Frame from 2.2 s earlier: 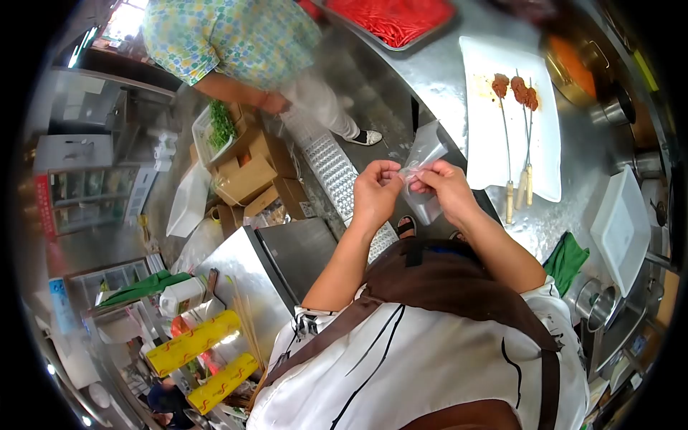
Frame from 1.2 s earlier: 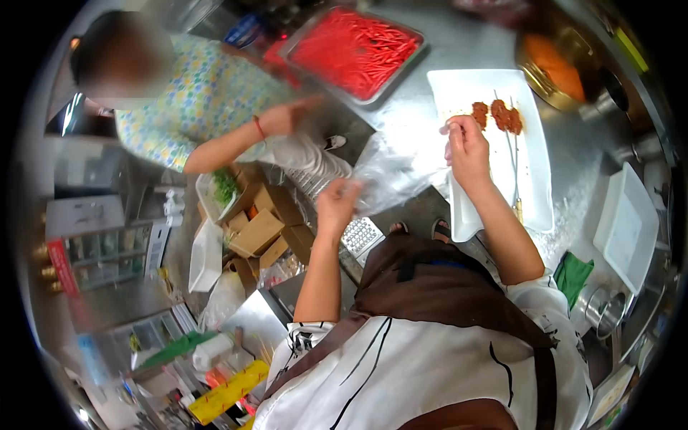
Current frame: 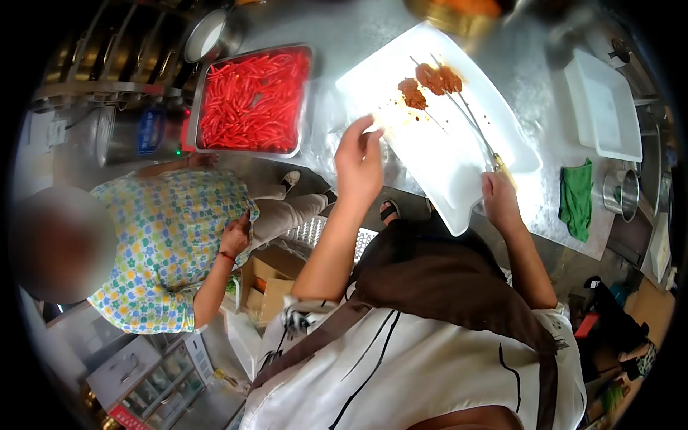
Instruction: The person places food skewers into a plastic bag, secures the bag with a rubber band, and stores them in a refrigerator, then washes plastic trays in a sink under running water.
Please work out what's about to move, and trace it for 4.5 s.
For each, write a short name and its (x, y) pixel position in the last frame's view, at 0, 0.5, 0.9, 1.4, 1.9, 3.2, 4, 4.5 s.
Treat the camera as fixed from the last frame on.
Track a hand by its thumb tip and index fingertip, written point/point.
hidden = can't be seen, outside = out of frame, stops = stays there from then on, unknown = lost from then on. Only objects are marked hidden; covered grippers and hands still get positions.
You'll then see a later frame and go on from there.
bunch of meat skewers with wooden handles: (462, 124) (461, 133) (463, 132) (466, 131) (465, 130) (471, 137) (474, 138) (475, 142)
left hand: (376, 135)/(366, 120) (414, 87)/(398, 92) (411, 74)/(403, 76) (407, 75)/(399, 77) (415, 85)/(404, 79) (420, 89)/(419, 83) (422, 91)/(423, 85) (418, 95)/(420, 92)
right hand: (487, 179)/(488, 179) (477, 182)/(473, 190) (491, 192)/(487, 200) (500, 193)/(496, 202) (501, 199)/(499, 207) (505, 204)/(501, 212) (504, 206)/(499, 212) (504, 210)/(500, 216)

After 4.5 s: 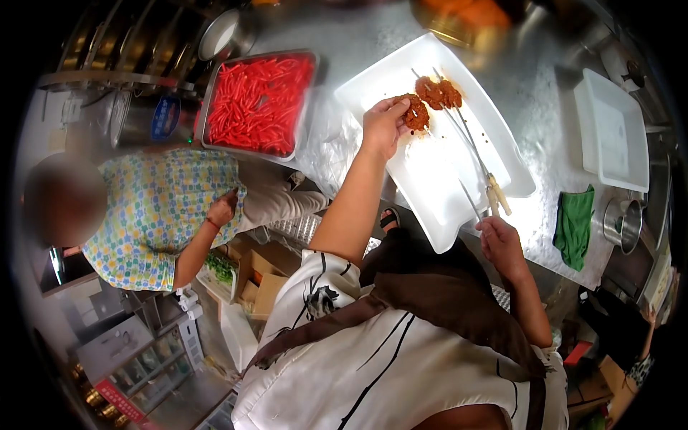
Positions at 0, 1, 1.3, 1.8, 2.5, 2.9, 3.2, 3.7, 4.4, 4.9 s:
bunch of meat skewers with wooden handles: (459, 153) (459, 147) (458, 145) (454, 137) (455, 124) (445, 117) (449, 121) (463, 146) stops
left hand: (404, 102)/(409, 100) (404, 92)/(409, 91) (406, 92)/(411, 94) (413, 97)/(418, 99) (336, 142)/(335, 133) (310, 180)/(306, 175) (317, 163)/(311, 156) (324, 196)/(327, 193) (526, 228)/(530, 223) (628, 230)/(625, 230)
right hand: (484, 225)/(479, 232) (485, 212)/(479, 218) (478, 207)/(473, 213) (470, 187)/(465, 193) (465, 151)/(466, 148) (448, 148)/(453, 129) (455, 154)/(463, 129) (363, 156)/(362, 139) (581, 277)/(583, 268) (627, 297)/(628, 289)

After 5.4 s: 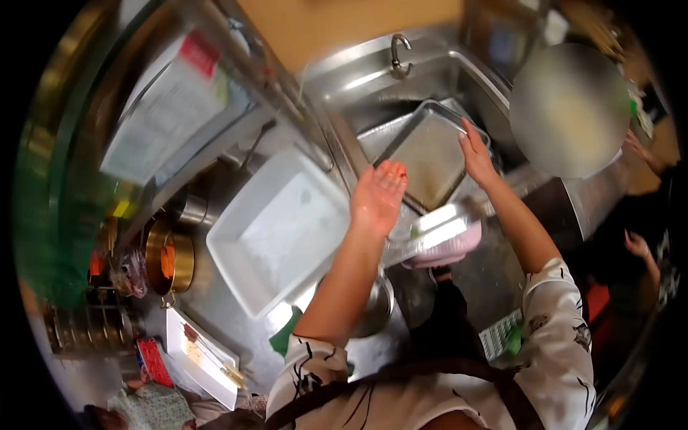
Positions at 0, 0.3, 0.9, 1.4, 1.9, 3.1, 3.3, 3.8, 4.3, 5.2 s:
clear plastic bag: (181, 375) (181, 375) (181, 375) (181, 375) (181, 375) (181, 375) (181, 375) (187, 388) (171, 387) (183, 388)
left hand: (368, 164)/(389, 162) (387, 119)/(402, 120) (419, 93)/(417, 94) (434, 137)/(424, 135) (440, 154)/(439, 152) outside outside outside (174, 404)/(173, 401) (169, 407)/(168, 400)
right hand: (461, 134)/(462, 120) (405, 74)/(406, 64) (474, 118)/(470, 110) (412, 80)/(412, 68) (424, 72)/(422, 71) (276, 409)/(263, 400) (227, 408)/(212, 405) (178, 382)/(177, 382) (157, 375)/(158, 373) (180, 366)/(180, 363)

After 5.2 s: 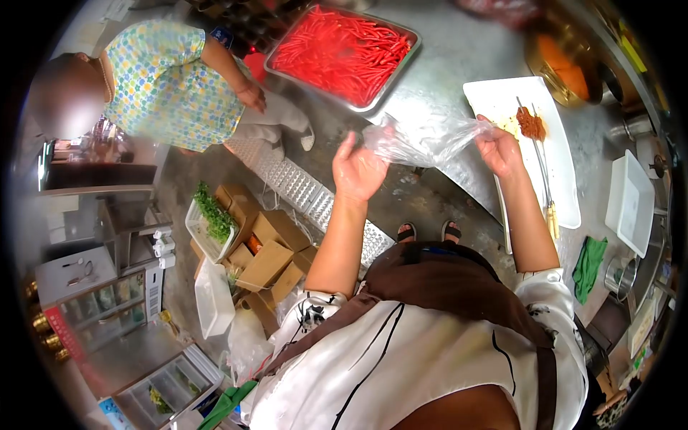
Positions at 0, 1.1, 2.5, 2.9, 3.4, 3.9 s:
clear plastic bag: (428, 140) (439, 198) (431, 108) (429, 119) (446, 111) (440, 103)
bunch of meat skewers with wooden handles: (542, 170) (539, 159) (520, 178) (476, 190) (469, 174) (442, 176)
left hand: (356, 133)/(377, 123) (400, 195)/(403, 168) (415, 115)/(400, 111) (400, 124)/(390, 129) (434, 172)/(450, 145) (443, 150)/(439, 140)
right hand: (487, 125)/(476, 116) (540, 184)/(549, 176) (533, 202)/(524, 204) (488, 205)/(481, 208) (472, 180)/(464, 182) (447, 183)/(442, 189)

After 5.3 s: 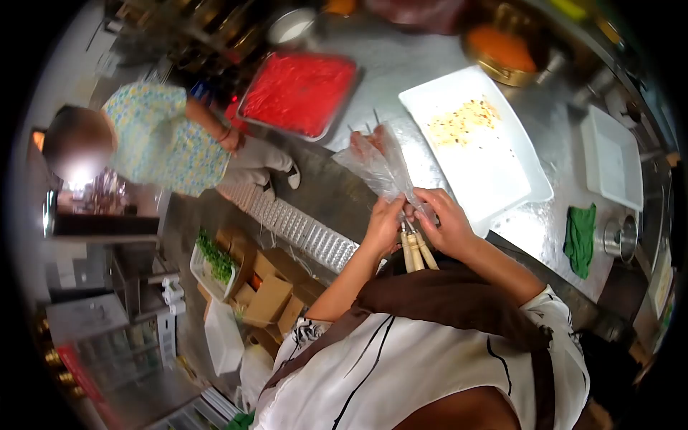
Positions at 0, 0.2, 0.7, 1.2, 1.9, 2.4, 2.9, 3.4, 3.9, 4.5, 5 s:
clear plastic bag: (376, 161) (407, 137) (556, 211) (594, 239) (600, 218) (603, 221) (597, 220) (596, 222) (594, 216) (590, 214) (590, 225)
bunch of meat skewers with wooden handles: (398, 196) (404, 178) (532, 236) (571, 249) (585, 234) (589, 241) (588, 242) (583, 244) (579, 235) (574, 217) (578, 229)
left hand: (401, 194)/(407, 190) (415, 175)/(412, 172) (539, 233)/(535, 241) (563, 239)/(570, 220) (573, 222)/(576, 220) (592, 236)/(595, 209) (596, 227)/(591, 231) (584, 233)/(584, 229) (592, 213)/(599, 203) (566, 182)/(560, 180) (584, 181)/(576, 191)
right hand: (422, 214)/(419, 191) (459, 196)/(467, 165) (544, 280)/(561, 266) (595, 290)/(609, 276) (609, 258)/(613, 247) (607, 246)/(613, 234) (604, 235)/(610, 220) (600, 231)/(607, 214) (594, 215)/(597, 201) (593, 237)/(604, 222) (606, 227)/(609, 211)

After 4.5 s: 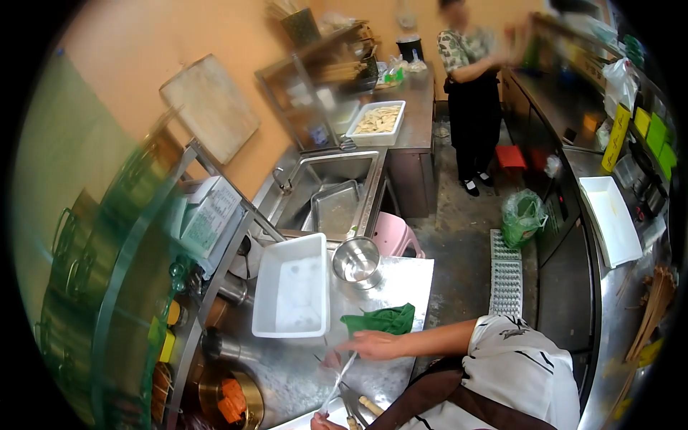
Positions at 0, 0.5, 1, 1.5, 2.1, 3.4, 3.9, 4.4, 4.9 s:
clear plastic bag: (339, 371) (346, 381) (339, 385) (334, 386) (330, 382) (331, 369) (314, 374) (295, 419) outside
bunch of meat skewers with wooden handles: (346, 396) (353, 399) (356, 398) (352, 397) (347, 398) (357, 387) (346, 392) outside outside
left hand: (318, 417)/(320, 412) (311, 395)/(322, 405) (346, 389)/(341, 385) (342, 393)/(342, 389) (340, 388)/(335, 386) (365, 385)/(369, 383) (362, 392)/(356, 387) outside outside
right hand: (360, 356)/(340, 352) (340, 368)/(325, 363) (338, 386)/(320, 381) (340, 379)/(329, 378) (340, 375)/(324, 373) (341, 372)/(330, 368) (358, 369)/(344, 356) (406, 400)/(395, 394) outside

